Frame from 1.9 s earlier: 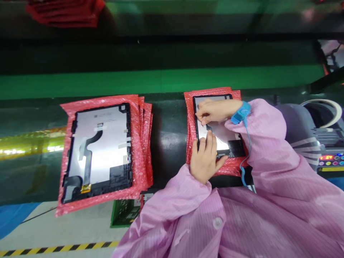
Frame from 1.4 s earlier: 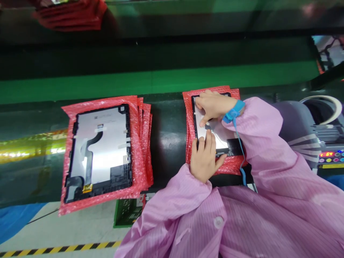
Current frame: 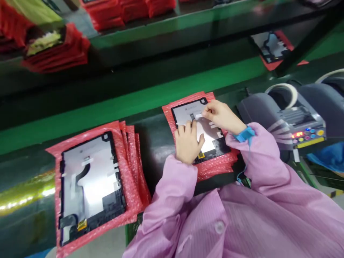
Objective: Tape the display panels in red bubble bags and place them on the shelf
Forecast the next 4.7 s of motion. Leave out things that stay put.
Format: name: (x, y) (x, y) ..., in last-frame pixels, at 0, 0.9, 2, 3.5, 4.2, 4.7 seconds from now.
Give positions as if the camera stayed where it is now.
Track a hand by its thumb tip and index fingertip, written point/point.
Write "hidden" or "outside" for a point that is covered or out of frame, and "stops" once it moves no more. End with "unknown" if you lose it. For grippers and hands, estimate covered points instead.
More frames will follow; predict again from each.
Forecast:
display panel on red bubble bag: (200, 130) (200, 130) (121, 174) (80, 176) stops
display panel on red bubble bag: (274, 48) (274, 48) (274, 48) (274, 48) (234, 85) (197, 120)
strip of white tape: (199, 115) (192, 117) (102, 153) hidden hidden hidden
left hand: (202, 134)/(194, 120) (202, 134)/(195, 121) (84, 200)/(75, 183) (208, 65)/(206, 72) unknown
right hand: (205, 115)/(206, 118) (194, 115)/(197, 116) (225, 141)/(218, 133) (225, 129)/(221, 127) (228, 126)/(225, 123) unknown

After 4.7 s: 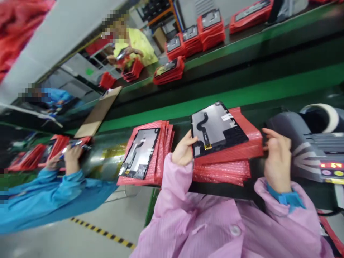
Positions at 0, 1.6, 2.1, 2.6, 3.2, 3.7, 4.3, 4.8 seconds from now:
display panel on red bubble bag: (140, 153) (140, 153) (145, 149) (129, 152) (132, 148) stops
display panel on red bubble bag: (219, 130) (216, 142) (217, 142) stops
stack of panels in red bubble bags: (147, 156) (147, 156) (149, 156) (133, 158) (137, 152) stops
strip of white tape: hidden (132, 146) (142, 138) (130, 140) hidden hidden (134, 139) (134, 139)
strip of white tape: hidden hidden hidden hidden (342, 197) (342, 197) (240, 165) (209, 142)

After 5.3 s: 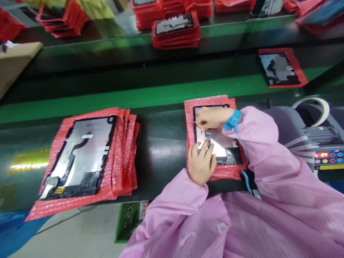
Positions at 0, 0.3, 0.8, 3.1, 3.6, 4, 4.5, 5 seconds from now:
display panel on red bubble bag: (279, 69) (279, 69) (279, 69) (255, 59) (200, 117) (168, 151) (164, 146) (164, 146)
strip of white tape: hidden hidden hidden outside outside (296, 146) (214, 120) (212, 120)
left hand: (213, 154)/(213, 145) (213, 154)/(212, 142) (215, 155)/(212, 143) (235, 48)/(234, 60) unknown
right hand: (203, 131)/(206, 130) (203, 135)/(205, 128) (201, 110)/(206, 104) unknown

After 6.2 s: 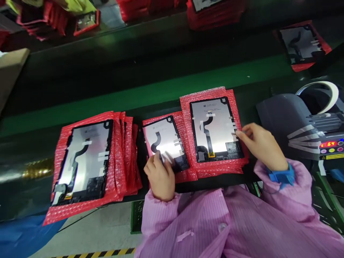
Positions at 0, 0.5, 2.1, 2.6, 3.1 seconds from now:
display panel on red bubble bag: (216, 130) (216, 129) (81, 167) (76, 165) (76, 165)
strip of white tape: (211, 115) (211, 114) (72, 152) (66, 156) (66, 156)
left hand: (167, 158)/(162, 151) (164, 164)/(152, 157) (33, 200)/(28, 199) (163, 172)/(154, 162) (162, 174)/(149, 162)
right hand: (236, 130)/(240, 132) (231, 142)/(239, 136) unknown

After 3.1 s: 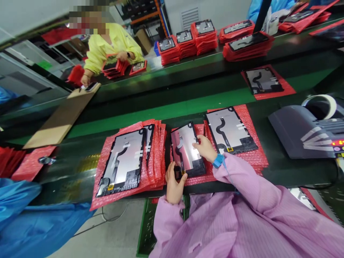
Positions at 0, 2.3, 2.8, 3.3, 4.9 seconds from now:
display panel on red bubble bag: (188, 151) (221, 152) (221, 152) (221, 152) hidden
display panel on red bubble bag: (264, 81) (264, 81) (246, 89) (227, 97) hidden
right hand: (191, 145)/(191, 139) (255, 127)/(249, 126) (254, 128)/(248, 127) (279, 119)/(258, 119) unknown

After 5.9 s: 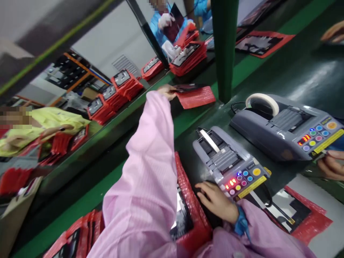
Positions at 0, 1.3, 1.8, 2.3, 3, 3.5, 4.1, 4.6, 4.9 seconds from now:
strip of white tape: hidden (242, 232) (242, 232) outside (138, 226) (140, 223) hidden hidden hidden
strip of white tape: hidden hidden hidden hidden hidden hidden hidden (149, 206) (155, 188)
right hand: (199, 192)/(194, 189) (161, 252)/(181, 200) (199, 233)/(210, 216) outside (149, 205)/(149, 206) (149, 189)/(141, 185) unknown

